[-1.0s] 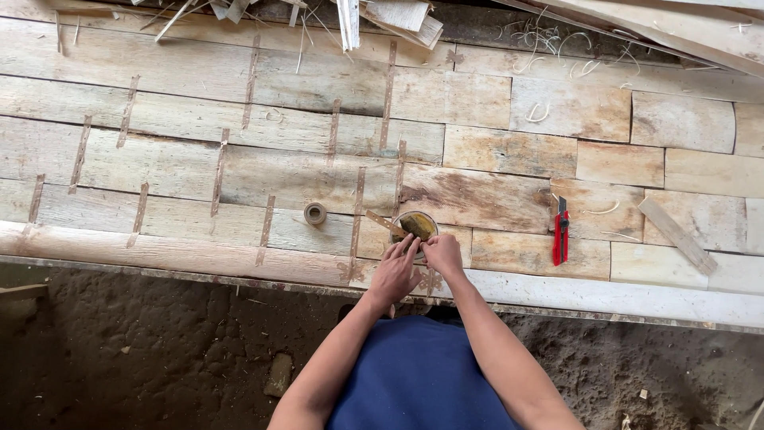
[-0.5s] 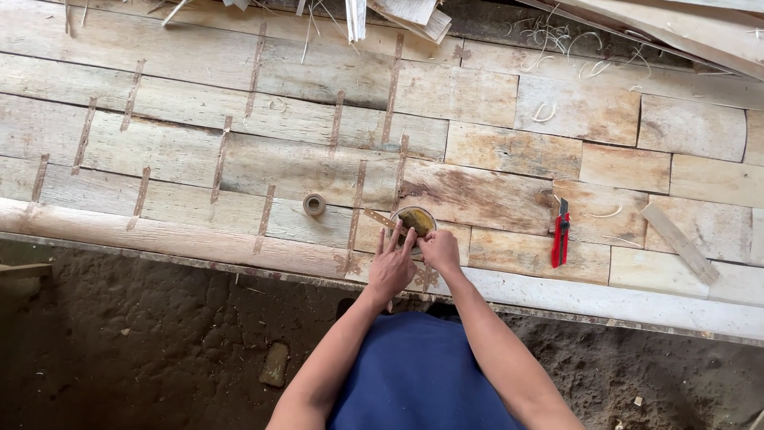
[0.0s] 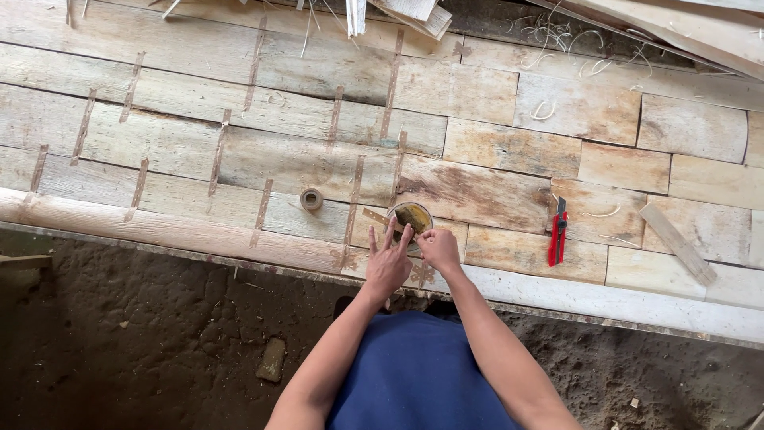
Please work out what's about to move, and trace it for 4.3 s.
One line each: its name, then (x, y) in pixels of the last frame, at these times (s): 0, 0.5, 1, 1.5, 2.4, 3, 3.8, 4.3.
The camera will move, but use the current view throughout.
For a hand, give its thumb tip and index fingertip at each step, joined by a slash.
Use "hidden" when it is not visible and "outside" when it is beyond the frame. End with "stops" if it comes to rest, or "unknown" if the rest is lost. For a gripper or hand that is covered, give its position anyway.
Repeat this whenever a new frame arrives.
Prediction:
short strip of brown paper tape: (389, 223) (399, 229) (418, 237) (470, 235) (431, 199) (424, 181) (417, 167) (415, 171)
left hand: (404, 262)/(410, 227) (405, 264)/(409, 226) (406, 263)/(410, 226) (408, 263)/(409, 225) (424, 204)/(437, 182) (415, 191)/(432, 158) (408, 172)/(405, 140) (408, 192)/(417, 165)
right hand: (417, 240)/(416, 242) (425, 243)/(422, 244) (434, 245)/(432, 246) (465, 223)/(462, 220) (428, 211)/(437, 213) (425, 188)/(430, 188) (425, 165)/(425, 164) (427, 166)/(428, 163)

